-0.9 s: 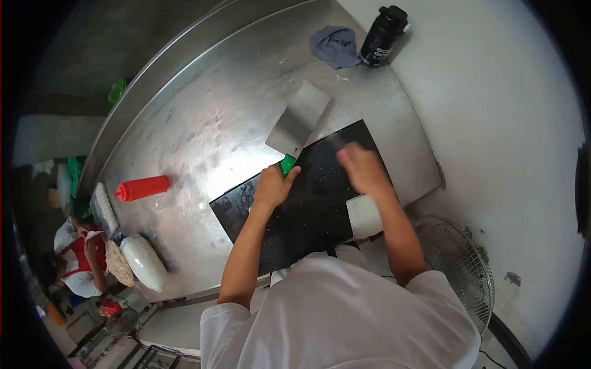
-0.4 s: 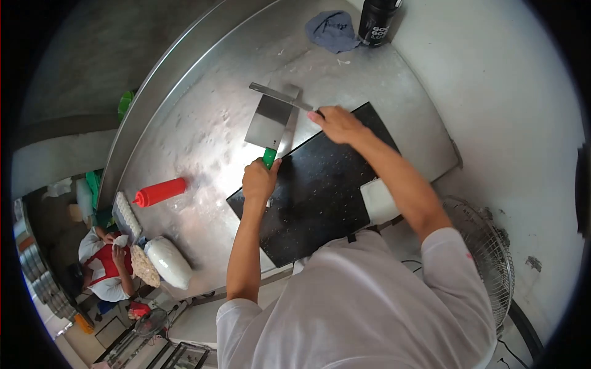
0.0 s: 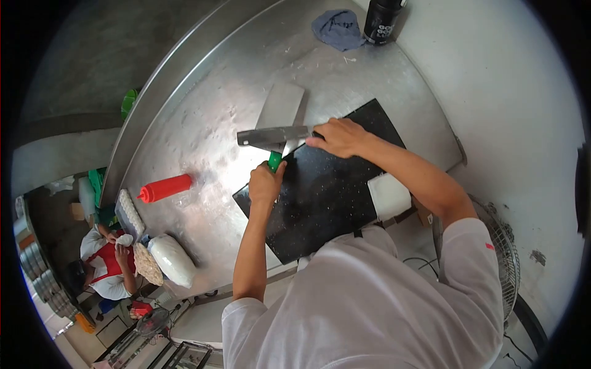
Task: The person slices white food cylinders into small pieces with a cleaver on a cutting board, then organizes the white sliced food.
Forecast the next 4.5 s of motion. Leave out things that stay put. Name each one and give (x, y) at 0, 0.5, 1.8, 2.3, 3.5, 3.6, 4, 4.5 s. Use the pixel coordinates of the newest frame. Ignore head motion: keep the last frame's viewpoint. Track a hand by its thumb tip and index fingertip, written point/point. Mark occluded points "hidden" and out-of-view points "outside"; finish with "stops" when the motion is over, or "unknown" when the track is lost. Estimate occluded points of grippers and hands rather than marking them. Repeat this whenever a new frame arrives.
green-handled cleaver: (279, 120) (271, 126) (246, 148) (241, 150) (282, 162) (318, 168) (343, 176) (345, 177)
black-handled knife: (280, 135) (313, 70) (273, 125) (267, 130) (318, 82) (334, 75) (336, 77) (334, 81)
left hand: (285, 165)/(271, 173) (284, 177)/(273, 179) (250, 213)/(246, 206) (249, 220)/(246, 212) (285, 237)/(278, 228) (307, 223)/(304, 215) (323, 214)/(316, 205) (263, 222)/(255, 220)
right hand: (309, 141)/(323, 137) (330, 88)/(341, 101) (291, 142)/(308, 144) (281, 144)/(293, 148) (328, 98)/(337, 100) (340, 92)/(351, 92) (357, 87)/(357, 73) (242, 196)/(228, 174)

